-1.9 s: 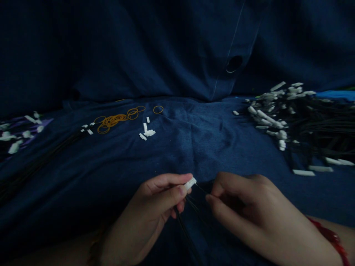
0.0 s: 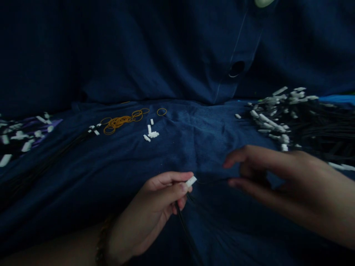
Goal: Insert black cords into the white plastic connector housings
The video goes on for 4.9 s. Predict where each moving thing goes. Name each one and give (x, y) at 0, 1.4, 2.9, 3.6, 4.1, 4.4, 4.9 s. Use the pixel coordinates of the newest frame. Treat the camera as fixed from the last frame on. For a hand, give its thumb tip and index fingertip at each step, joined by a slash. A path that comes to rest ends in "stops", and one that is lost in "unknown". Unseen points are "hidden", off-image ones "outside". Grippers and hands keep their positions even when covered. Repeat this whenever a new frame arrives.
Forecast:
bundle of black cords: (194, 214) (197, 209) (218, 204) (200, 204) stops
right hand: (235, 185)/(225, 170) (218, 205)/(216, 213) unknown

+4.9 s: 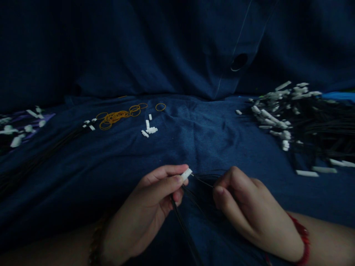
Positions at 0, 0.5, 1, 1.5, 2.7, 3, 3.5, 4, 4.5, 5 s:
small white connector housing: (186, 174) (191, 179) (193, 182) (196, 187) (186, 174) (187, 175) stops
bundle of black cords: (199, 199) (195, 212) (196, 217) (198, 223) (198, 195) (197, 192) (192, 202) (193, 201) (198, 201) (212, 206)
left hand: (183, 177)/(189, 169) (188, 181)/(193, 175) (192, 186)/(197, 179) (196, 190)/(200, 182) (181, 177)/(188, 170) (184, 178)/(191, 170) (187, 180)/(193, 173) stops
right hand: (218, 188)/(220, 196) (207, 193)/(204, 196) (205, 193)/(206, 203) (207, 196)/(209, 205) (220, 212)/(212, 210) (221, 202)/(204, 204) (206, 210)/(198, 217) (202, 199)/(204, 216) (219, 202)/(202, 193) unknown

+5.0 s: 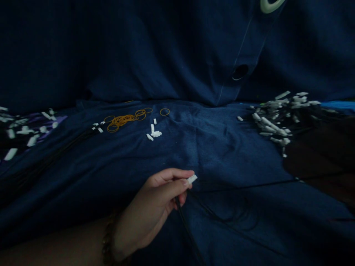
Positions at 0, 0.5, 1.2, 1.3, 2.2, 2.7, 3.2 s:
small white connector housing: (192, 179) (192, 179) (192, 180) (192, 179) (193, 181) (196, 185) (197, 185)
bundle of black cords: (214, 207) (203, 204) (200, 203) (200, 204) (200, 208) (201, 214) (202, 215)
left hand: (190, 182)/(195, 174) (189, 182)/(194, 176) (189, 181)/(195, 175) (189, 181)/(195, 175) (190, 184)/(196, 177) (193, 185)/(201, 181) (196, 186)/(201, 185)

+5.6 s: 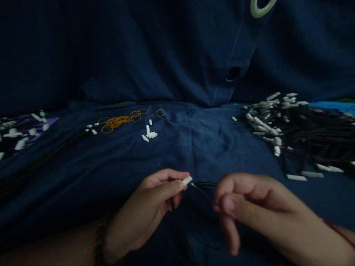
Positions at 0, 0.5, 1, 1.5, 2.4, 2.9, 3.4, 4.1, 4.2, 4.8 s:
small white connector housing: (187, 180) (186, 181) (187, 182) (187, 180) (188, 181) (192, 187) (195, 189) (192, 194) (192, 192) (194, 197)
bundle of black cords: (200, 203) (197, 204) (197, 203) (198, 202) (196, 204) (192, 220) (191, 235) (228, 195) (226, 197) (203, 220)
long white connector housing: hidden hidden hidden hidden hidden hidden hidden hidden (237, 139) (202, 190)
left hand: (184, 182)/(190, 175) (183, 183)/(190, 176) (183, 183)/(189, 177) (185, 183)/(191, 177) (186, 184)/(192, 180) (190, 187)/(195, 186) (193, 193)/(197, 184) (197, 200)/(200, 191) (197, 198)/(200, 191) (201, 201)/(204, 199)
right hand: (220, 196)/(215, 209) (211, 206)/(218, 215) (210, 199)/(215, 211) (212, 200)/(216, 214) (207, 199)/(207, 208) (199, 196)/(201, 206) (209, 201)/(200, 184) unknown

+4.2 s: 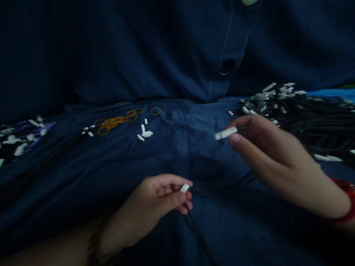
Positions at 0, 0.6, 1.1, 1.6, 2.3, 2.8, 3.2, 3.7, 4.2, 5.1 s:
small white connector housing: (185, 188) (187, 193) (188, 199) hidden hidden hidden hidden hidden hidden hidden
bundle of black cords: (216, 192) (195, 215) (198, 217) (197, 207) (203, 182) (211, 189) (204, 190) (198, 197) (199, 197) (201, 193)
long white connector housing: (226, 134) (194, 186) (190, 192) (187, 186) (185, 182) (181, 178) (181, 180) (179, 184) (180, 184) (186, 185)
left hand: (189, 194)/(193, 187) (192, 197)/(196, 194) (192, 192)/(197, 198) (188, 190)/(191, 189) (186, 187)/(187, 187) (182, 183)/(183, 183) (182, 182)/(184, 184) (182, 185)/(184, 185) (182, 184)/(183, 184) (187, 189)/(186, 185)
right hand: (229, 141)/(224, 133) (203, 192)/(193, 184) (201, 192)/(193, 186) (208, 196)/(198, 178) (199, 214)/(191, 219) unknown

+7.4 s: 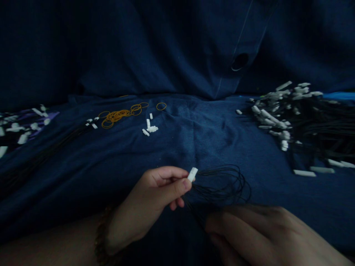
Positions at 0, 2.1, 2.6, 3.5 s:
bundle of black cords: (217, 188) (216, 192) (217, 190) (200, 194)

